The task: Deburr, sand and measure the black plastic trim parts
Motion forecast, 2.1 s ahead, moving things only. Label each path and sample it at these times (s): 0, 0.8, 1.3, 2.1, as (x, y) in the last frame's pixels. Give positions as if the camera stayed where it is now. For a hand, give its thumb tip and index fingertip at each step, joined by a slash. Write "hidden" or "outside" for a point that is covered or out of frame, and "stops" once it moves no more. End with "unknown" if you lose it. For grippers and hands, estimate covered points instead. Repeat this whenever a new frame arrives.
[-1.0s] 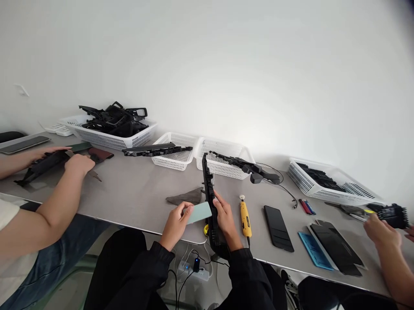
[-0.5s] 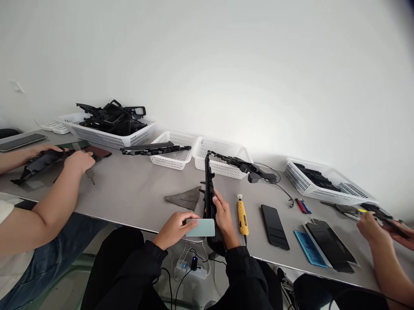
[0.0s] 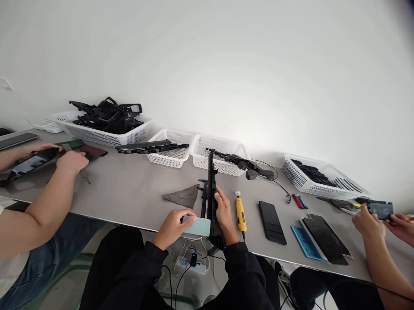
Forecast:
pale green sanding block: (197, 226) (193, 210) (195, 201) (194, 192)
left hand: (197, 216)/(198, 221) (189, 204)/(190, 209) (192, 197)/(190, 206) (191, 190)/(191, 196)

